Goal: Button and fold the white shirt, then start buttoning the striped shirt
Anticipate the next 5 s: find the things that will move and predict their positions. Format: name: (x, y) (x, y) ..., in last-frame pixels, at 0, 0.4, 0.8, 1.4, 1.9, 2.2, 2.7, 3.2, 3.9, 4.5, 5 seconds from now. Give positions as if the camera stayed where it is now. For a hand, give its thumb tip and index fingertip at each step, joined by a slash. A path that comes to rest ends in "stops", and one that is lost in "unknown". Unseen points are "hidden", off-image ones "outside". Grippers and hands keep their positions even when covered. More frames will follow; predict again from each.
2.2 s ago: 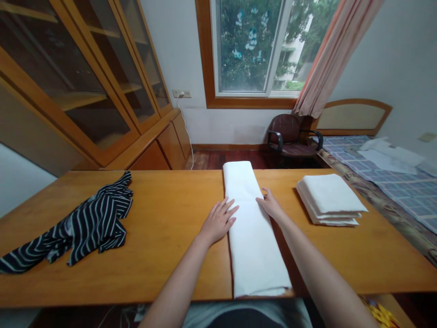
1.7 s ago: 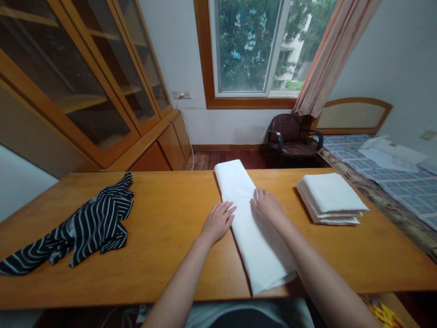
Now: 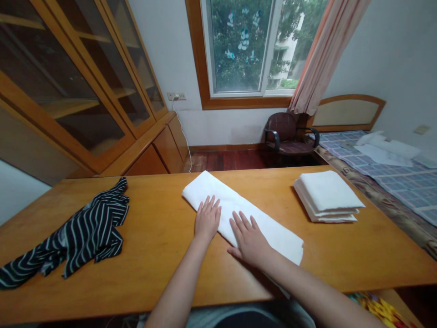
white shirt: (236, 211) (232, 204) (230, 214) (232, 213) (229, 213) (229, 217) (230, 217) (231, 217) stops
left hand: (219, 208)/(220, 200) (214, 213)/(210, 205) (202, 216)/(203, 208) (207, 208)/(206, 196) (182, 203)/(181, 196) (175, 205)/(172, 196) (173, 206)/(167, 196) (173, 208)/(168, 196) (177, 208)/(171, 196) (184, 206)/(186, 198) (212, 214)/(209, 202)
right hand: (228, 246)/(230, 218) (252, 224)/(245, 210) (261, 208)/(259, 207) (260, 203)/(264, 193) (280, 203)/(283, 195) (278, 202)/(279, 196) (273, 188)/(275, 189) (275, 185)/(278, 185) (278, 184)/(279, 185) (260, 190)/(260, 182) (257, 203)/(258, 192)

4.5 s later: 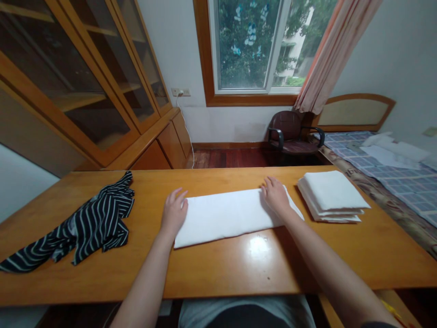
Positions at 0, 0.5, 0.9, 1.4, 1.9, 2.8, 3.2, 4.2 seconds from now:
left hand: (188, 200)/(190, 193) (216, 210)/(213, 198) (202, 207)/(198, 197) (226, 207)/(224, 195) (199, 206)/(195, 196) (215, 206)/(211, 196) (199, 206)/(196, 196) (197, 205)/(192, 196)
right hand: (263, 188)/(264, 180) (260, 201)/(261, 190) (279, 196)/(280, 187) (234, 211)/(233, 197) (272, 198)/(274, 188) (250, 204)/(250, 193) (276, 198)/(277, 189) (285, 203)/(282, 195)

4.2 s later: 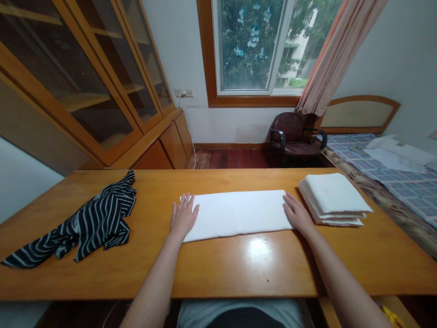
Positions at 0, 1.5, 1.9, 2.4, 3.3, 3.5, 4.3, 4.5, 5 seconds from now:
left hand: (197, 206)/(193, 196) (194, 234)/(195, 237) (208, 256)/(205, 257) (197, 236)/(205, 233) (215, 245)/(225, 238) (217, 245)/(228, 240) unknown
right hand: (285, 205)/(282, 197) (254, 222)/(245, 213) (255, 231)/(241, 219) (255, 241)/(243, 232) (255, 237)/(244, 231) (257, 248)/(244, 240) (255, 226)/(248, 230) (252, 223)/(247, 222) (249, 218)/(250, 218)

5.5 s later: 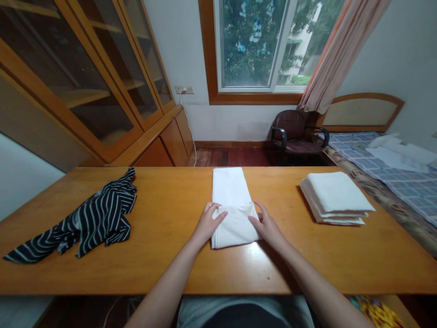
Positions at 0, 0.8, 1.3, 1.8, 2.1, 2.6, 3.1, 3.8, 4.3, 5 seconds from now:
white shirt: (232, 207) (236, 205) (236, 205) (235, 204) (236, 205) (236, 206) (236, 205) (235, 203) (237, 204) (231, 216)
left hand: (224, 212)/(222, 208) (222, 208)/(219, 209) (224, 214)/(231, 206) (231, 218)/(235, 205) (221, 211)/(223, 199) (205, 221)/(215, 209) (208, 223)/(219, 216) (213, 242)/(220, 225) (217, 229)/(229, 220) (213, 228)/(216, 219)
right hand: (251, 218)/(254, 203) (251, 207)/(254, 196) (256, 209)/(254, 199) (241, 224)/(241, 207) (249, 227)/(250, 208) (265, 233)/(257, 220) (262, 239)/(252, 229) (262, 237)/(256, 235) (263, 234)/(257, 228) (250, 230)/(249, 231)

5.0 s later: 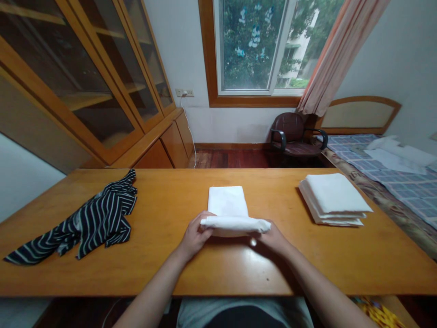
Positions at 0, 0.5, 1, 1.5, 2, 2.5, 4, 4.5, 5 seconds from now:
left hand: (213, 228)/(216, 220) (220, 226)/(221, 219) (216, 215)/(220, 211) (217, 212)/(220, 211) (224, 230)/(206, 211) (215, 223)/(209, 208) (219, 207)/(214, 197) (209, 203)/(210, 199) (210, 203)/(209, 199)
right hand: (250, 231)/(248, 232) (251, 213)/(246, 218) (249, 220)/(244, 208) (247, 212)/(244, 211) (247, 212)/(244, 212) (248, 208)/(251, 200) (244, 197)/(242, 192) (241, 192)/(243, 198) (246, 191)/(245, 196)

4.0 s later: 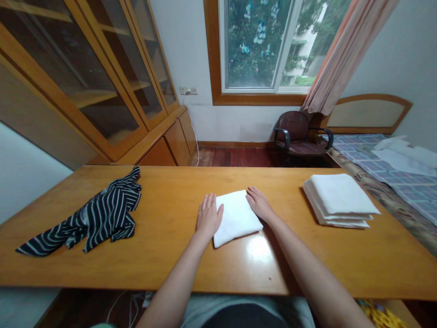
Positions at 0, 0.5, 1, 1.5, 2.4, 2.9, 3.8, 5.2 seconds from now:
left hand: (221, 205)/(216, 195) (212, 201)/(212, 197) (212, 201)/(212, 197) (211, 202)/(212, 200) (212, 207)/(214, 208) (212, 206)/(214, 206) (237, 202)/(243, 193) (217, 209)/(226, 199)
right hand: (247, 196)/(245, 191) (244, 191)/(245, 197) (249, 190)/(248, 195) (252, 204)/(251, 204) (258, 197)/(258, 202) (264, 208)/(263, 202) (248, 217)/(245, 205) (249, 245)/(250, 213)

